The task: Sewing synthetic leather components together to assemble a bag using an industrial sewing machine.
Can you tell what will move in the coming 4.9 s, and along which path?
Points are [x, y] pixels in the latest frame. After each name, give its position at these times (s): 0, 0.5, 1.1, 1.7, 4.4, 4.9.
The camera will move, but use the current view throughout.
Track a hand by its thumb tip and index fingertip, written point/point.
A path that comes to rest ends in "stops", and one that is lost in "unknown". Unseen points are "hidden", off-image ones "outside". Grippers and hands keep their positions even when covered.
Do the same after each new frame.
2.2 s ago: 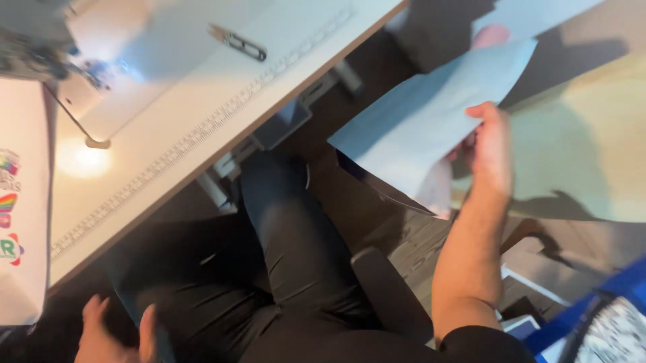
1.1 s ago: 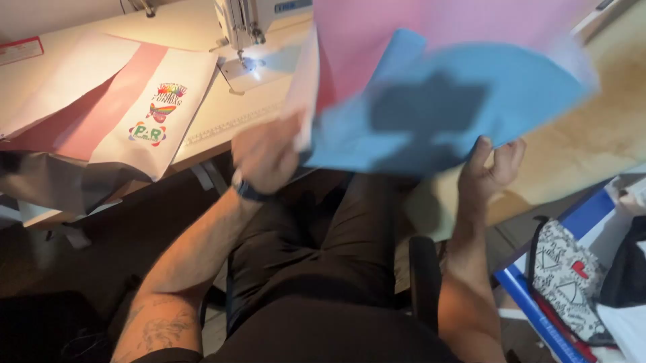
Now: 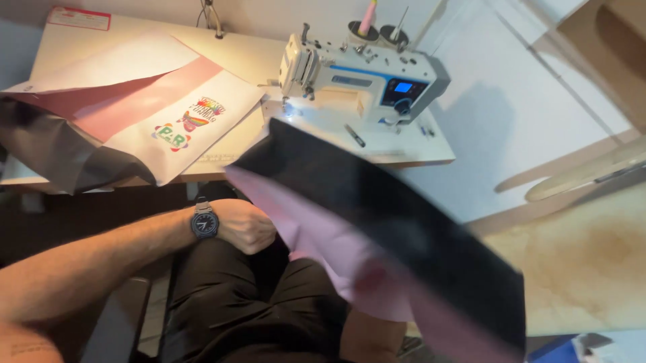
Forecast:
pink, blue and black leather bag piece: [389, 237] [349, 214] [171, 221] stops
pink, white and black leather bag piece with printed logos: [126, 111] [126, 111] [126, 111] [80, 101] [156, 148] [167, 203]
left hand: [264, 229]/[265, 227] [255, 267]/[256, 271] [104, 167]/[84, 141] [98, 183]/[74, 161] outside [121, 30]/[148, 36]
right hand: [472, 198]/[471, 196] [401, 216]/[399, 212] [307, 151]/[312, 146] [155, 161]/[168, 145] unknown

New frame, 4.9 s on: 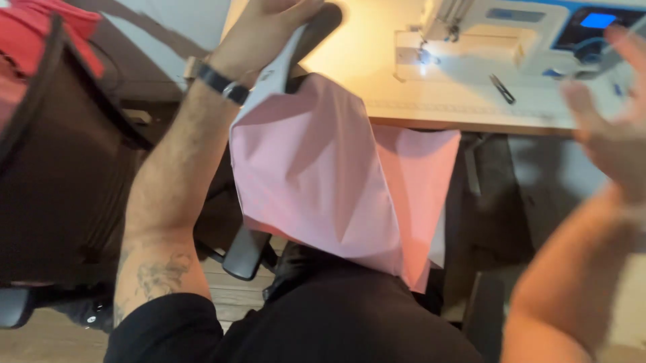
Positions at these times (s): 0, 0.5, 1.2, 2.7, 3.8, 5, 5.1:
pink, white and black leather bag piece with printed logos: [313, 166] [400, 171] [409, 172] [426, 184] [304, 74] [316, 117] [328, 124]
left hand: [320, 3]/[333, 12] [326, 69]/[332, 52] [316, 167]/[333, 135] [315, 135]/[321, 123] unknown
right hand: [578, 106]/[578, 78] [446, 94]/[446, 87] [449, 115]/[446, 97] [440, 155]/[452, 144] [418, 116]/[434, 92] [403, 160]/[410, 144] [405, 155]/[415, 142]

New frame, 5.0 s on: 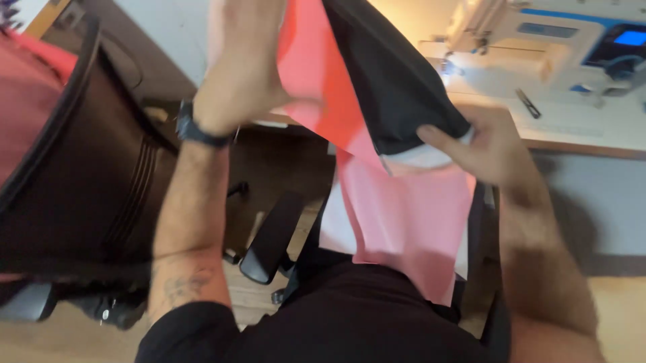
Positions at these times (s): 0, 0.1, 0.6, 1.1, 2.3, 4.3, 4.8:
pink, white and black leather bag piece with printed logos: [338, 81] [348, 91] [372, 100] [353, 110] [312, 140] [330, 140] [330, 135]
left hand: [332, 136]/outside [351, 160]/[371, 6] [366, 167]/[357, 132] [327, 80]/[332, 51] [194, 41]/[171, 68] unknown
right hand: [421, 133]/[429, 118] [424, 128]/[435, 117] [458, 149]/[450, 117] [444, 149]/[445, 128] [440, 215]/[440, 193] [422, 172]/[427, 165] [423, 179]/[426, 174]

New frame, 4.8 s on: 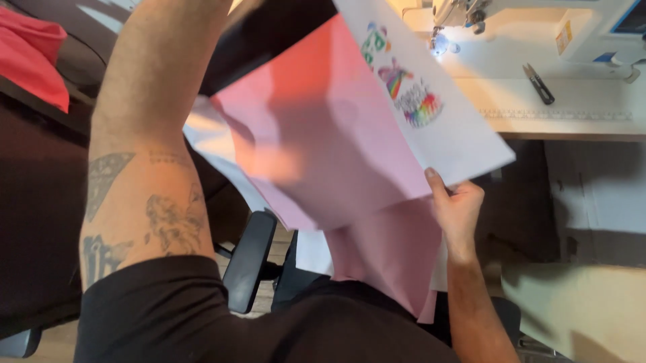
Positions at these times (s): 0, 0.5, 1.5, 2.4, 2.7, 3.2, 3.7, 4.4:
pink, white and black leather bag piece with printed logos: [323, 126] [335, 131] [304, 67] [301, 85] [309, 86] [305, 100] [305, 90] [296, 108]
right hand: [429, 173]/[433, 166] [433, 172]/[442, 170] [292, 61]/[305, 22] [222, 77]/[234, 49] [234, 75]/[235, 42] [231, 80]/[235, 44] [224, 92]/[230, 53] [228, 89]/[246, 44]

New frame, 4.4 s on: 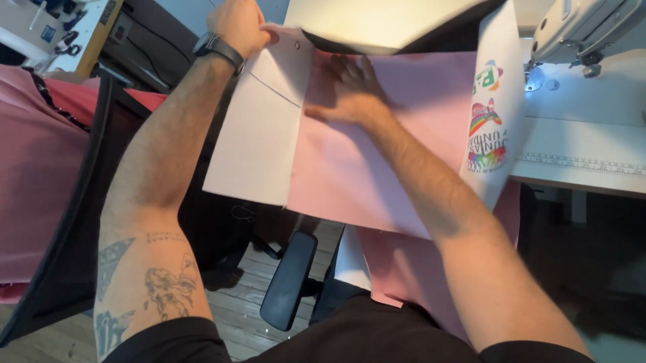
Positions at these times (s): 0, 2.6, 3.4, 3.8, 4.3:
pink, blue and black leather bag piece: [404, 267] [404, 267] [439, 264] [421, 257] [427, 266]
pink, white and black leather bag piece with printed logos: [378, 131] [369, 144] stops
left hand: [275, 39]/[259, 32] [358, 176]/[350, 144] [451, 336]/[459, 318] [464, 338]/[458, 333] [240, 228]/[229, 221]
right hand: [311, 112]/[333, 62] [448, 150]/[458, 129] [537, 338]/[536, 351] [531, 345]/outside [539, 360]/[530, 351]

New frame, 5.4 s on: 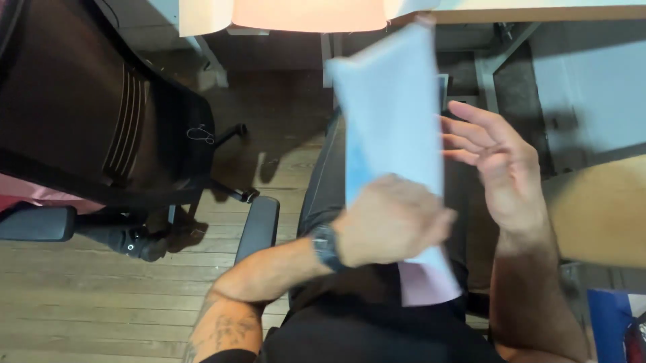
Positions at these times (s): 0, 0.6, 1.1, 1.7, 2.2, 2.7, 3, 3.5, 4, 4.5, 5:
pink, blue and black leather bag piece: [392, 151] [449, 79] outside outside outside outside outside outside outside outside outside
pink, white and black leather bag piece with printed logos: [303, 14] [303, 14] [303, 14] [303, 14] [303, 14] [303, 14] outside outside outside outside outside
left hand: [446, 220]/[424, 211] [336, 107]/[324, 50] outside outside outside outside outside outside outside outside outside
right hand: [471, 139]/[462, 105] [503, 99]/[500, 84] outside outside outside outside outside outside outside outside outside

